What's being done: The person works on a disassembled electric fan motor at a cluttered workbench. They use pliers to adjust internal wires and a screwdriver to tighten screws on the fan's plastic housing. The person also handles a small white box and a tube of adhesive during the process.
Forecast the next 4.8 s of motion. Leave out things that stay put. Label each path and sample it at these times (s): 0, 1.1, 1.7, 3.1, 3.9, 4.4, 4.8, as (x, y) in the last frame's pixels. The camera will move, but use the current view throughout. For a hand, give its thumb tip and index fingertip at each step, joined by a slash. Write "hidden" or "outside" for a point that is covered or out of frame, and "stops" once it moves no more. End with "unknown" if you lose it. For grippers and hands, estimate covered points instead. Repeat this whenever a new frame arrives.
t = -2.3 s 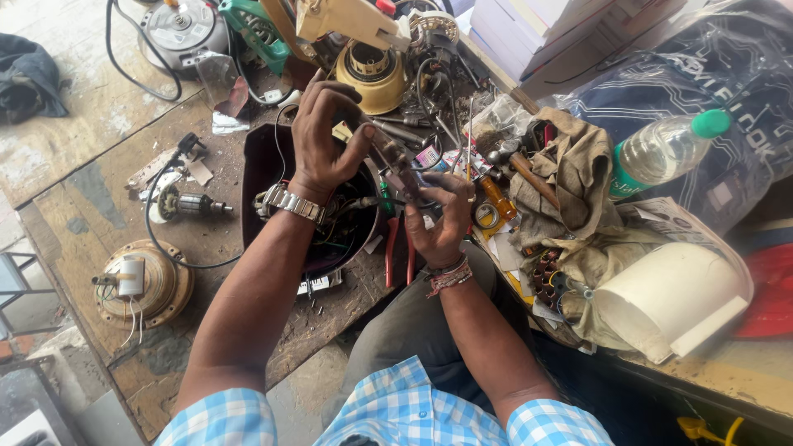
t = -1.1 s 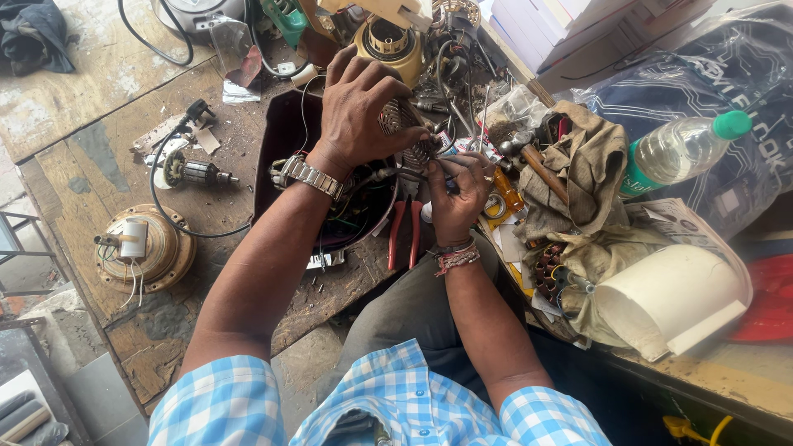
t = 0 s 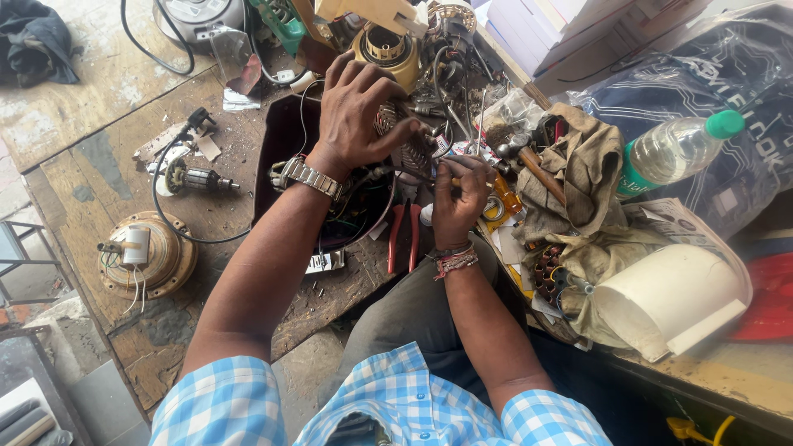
purple vented plastic cover: (390, 128) (386, 126) (386, 126) (388, 125) (393, 123) (410, 98) (345, 78)
dark purple motor housing with wires: (341, 192) (341, 192) (341, 192) (341, 192) (341, 192) (343, 177) (339, 168)
black power cord: hidden hidden hidden hidden (392, 180) (401, 153) (380, 155)
left hand: (416, 120)/(398, 98) (407, 121)/(389, 100) (406, 123)/(389, 101) (410, 123)/(392, 102) (396, 128)/(399, 98) (395, 70)/(392, 69) (334, 85)/(313, 90)
right hand: (442, 164)/(442, 165) (438, 165)/(437, 166) (435, 166)/(436, 167) (438, 168)/(437, 169) (423, 172)/(431, 168) (422, 167)/(430, 152) (388, 168)/(387, 138)

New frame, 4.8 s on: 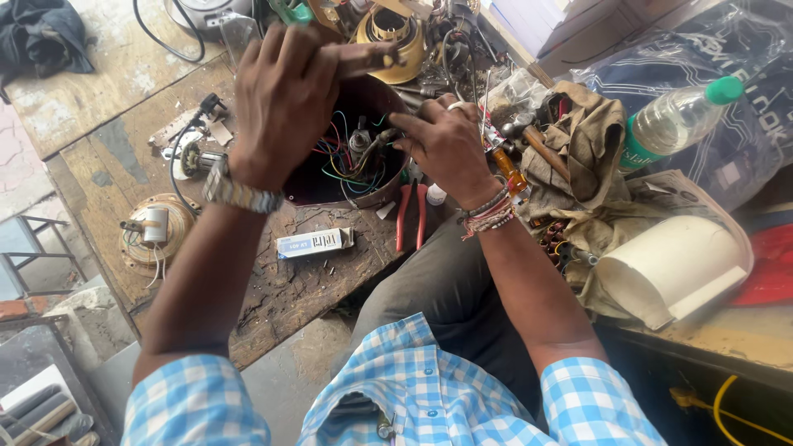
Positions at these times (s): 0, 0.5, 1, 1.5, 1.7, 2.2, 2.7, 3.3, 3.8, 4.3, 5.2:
purple vented plastic cover: (353, 58) (336, 101) (338, 102) (338, 101) (337, 101) (340, 101) (344, 101) (352, 58) (349, 58) (346, 73) (360, 74)
dark purple motor housing with wires: (349, 142) (373, 163) stops
black power cord: (387, 136) (405, 125) (408, 118) (408, 116) (406, 117) (405, 110) (415, 101) (423, 64) (423, 64) (423, 64) hidden
left hand: (343, 65)/(322, 70) (362, 141)/(348, 131) (366, 149)/(360, 129) (365, 153)/(362, 123) (366, 151)/(366, 124) (374, 144)/(372, 124) (337, 162)/(331, 123) (334, 85)/(328, 63) (334, 91)/(323, 59) (340, 107)/(335, 80) (361, 119)/(366, 109)
right hand: (395, 149)/(393, 119) (418, 137)/(414, 124) (418, 125)/(421, 115) (418, 123)/(420, 117) (418, 124)/(420, 117) (415, 116)/(419, 110) (424, 109)/(428, 98) (382, 169)/(380, 135) (448, 94)/(444, 87) (367, 195)/(368, 163) (394, 134)/(396, 94)

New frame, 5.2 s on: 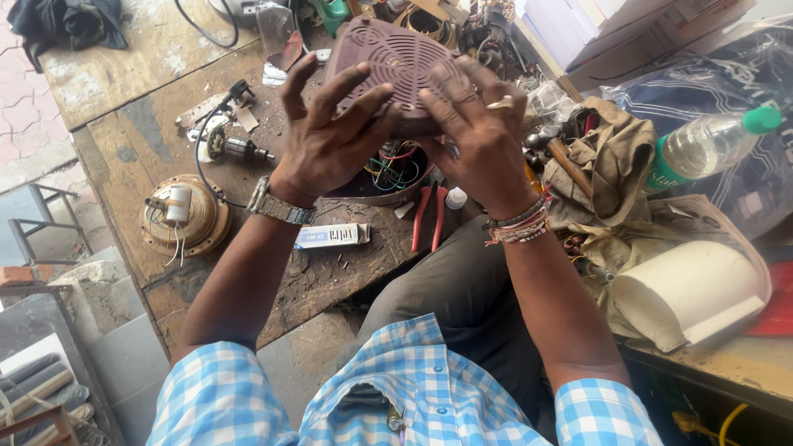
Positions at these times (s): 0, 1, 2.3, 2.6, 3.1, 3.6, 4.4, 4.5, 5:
purple vented plastic cover: (394, 74) (369, 112) (375, 117) (375, 114) (371, 130) (374, 136) stops
dark purple motor housing with wires: (382, 167) (367, 183) (378, 193) (377, 194) (371, 199) (373, 204) (371, 204) (371, 204) (377, 197)
black power cord: hidden hidden (447, 155) (447, 148) (437, 167) (439, 173) (446, 160) (448, 149) (452, 141)
left hand: (390, 119)/(397, 109) (371, 219)/(369, 181) (323, 184)/(310, 157) (320, 165)/(310, 149) (329, 174)/(307, 156) (318, 169)/(313, 161) (337, 120)/(319, 90) (340, 117)/(309, 87) (358, 129)/(335, 71)
right hand: (421, 136)/(427, 97) (398, 157)/(387, 126) (451, 167)/(451, 149) (444, 159)/(446, 139) (433, 180)/(434, 160) (437, 184)/(438, 164) (437, 171)/(443, 152) (443, 155)/(444, 139) (448, 150)/(449, 124)

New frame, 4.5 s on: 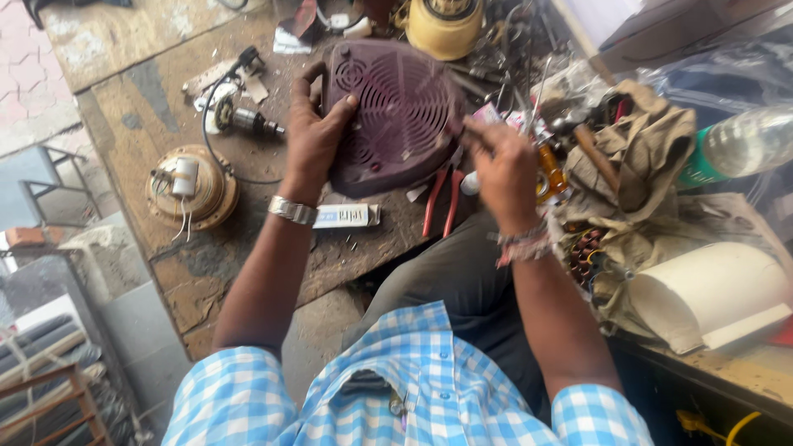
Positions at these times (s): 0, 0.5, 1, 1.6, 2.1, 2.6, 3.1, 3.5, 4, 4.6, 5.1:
purple vented plastic cover: (392, 115) (396, 112) (394, 108) (393, 104) (387, 102) (387, 95) (385, 95) (386, 95) (392, 103) stops
dark purple motor housing with wires: (384, 186) (391, 179) (385, 182) (387, 178) (394, 179) (417, 175) stops
black power cord: (468, 131) (473, 123) (492, 106) stops
left hand: (355, 92)/(323, 57) (373, 105)/(351, 41) (378, 92)/(346, 28) (373, 86)/(329, 30) (365, 84)/(335, 52) (413, 202)/(401, 116) (397, 202)/(400, 114) (400, 199)/(396, 114) (431, 250)/(431, 228) (457, 270)/(476, 247) (544, 439)/(593, 433)
right hand: (462, 138)/(464, 120) (468, 132)/(471, 104) (429, 157)/(413, 136) (398, 201)/(412, 151) (424, 202)/(428, 197) (427, 194)/(430, 189) (419, 197)/(432, 201) (424, 190)/(431, 194) (453, 174)/(445, 157) (421, 199)/(438, 188) (440, 186)/(445, 168)

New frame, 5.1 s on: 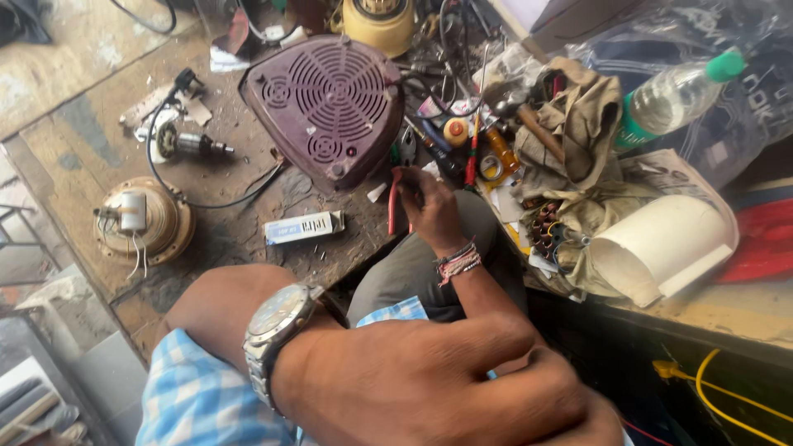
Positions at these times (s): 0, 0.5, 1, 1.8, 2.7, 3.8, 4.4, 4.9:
white adhesive bottle: (431, 170) (437, 163) (443, 157) (446, 162) (451, 162) (458, 163) (455, 168) (452, 169)
small white bottle cap: (377, 192) (377, 192) (377, 192) hidden (453, 118) (461, 135) stops
left hand: (512, 404)/(552, 389) (402, 171)/(364, 90) (358, 218)/(334, 129) (382, 199)/(384, 168) (456, 123)/(447, 108) (459, 146)/(462, 125) (461, 154)/(457, 125) (459, 147)/(448, 110)
right hand: (399, 181)/(401, 163) (401, 176)/(403, 158) (378, 204)/(404, 162) (427, 166)/(464, 155) (437, 162)/(453, 136) (440, 162)/(455, 137) (437, 166)/(450, 147) (439, 168)/(449, 141)

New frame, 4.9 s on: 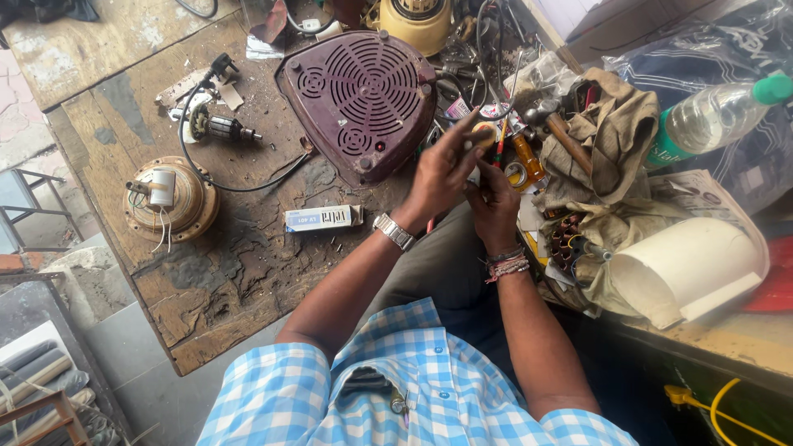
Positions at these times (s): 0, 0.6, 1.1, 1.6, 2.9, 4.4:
white adhesive bottle: (475, 173) (477, 174) (469, 183) hidden hidden (499, 166)
small white bottle cap: (484, 143) (484, 140) hidden hidden hidden (542, 168)
small white and blue carton: (323, 218) (323, 218) (323, 218) (323, 218) (323, 218) (441, 179)
left hand: (484, 152)/(477, 114) (486, 146)/(492, 123) (524, 141)/(512, 163) (524, 127)/(508, 137) (462, 182)/(457, 160) (439, 209)/(437, 170)
right hand: (462, 171)/(474, 145) (465, 168)/(477, 145) (454, 175)/(460, 163) (460, 172)/(469, 151) (436, 190)/(436, 168) (518, 165)/(522, 156)

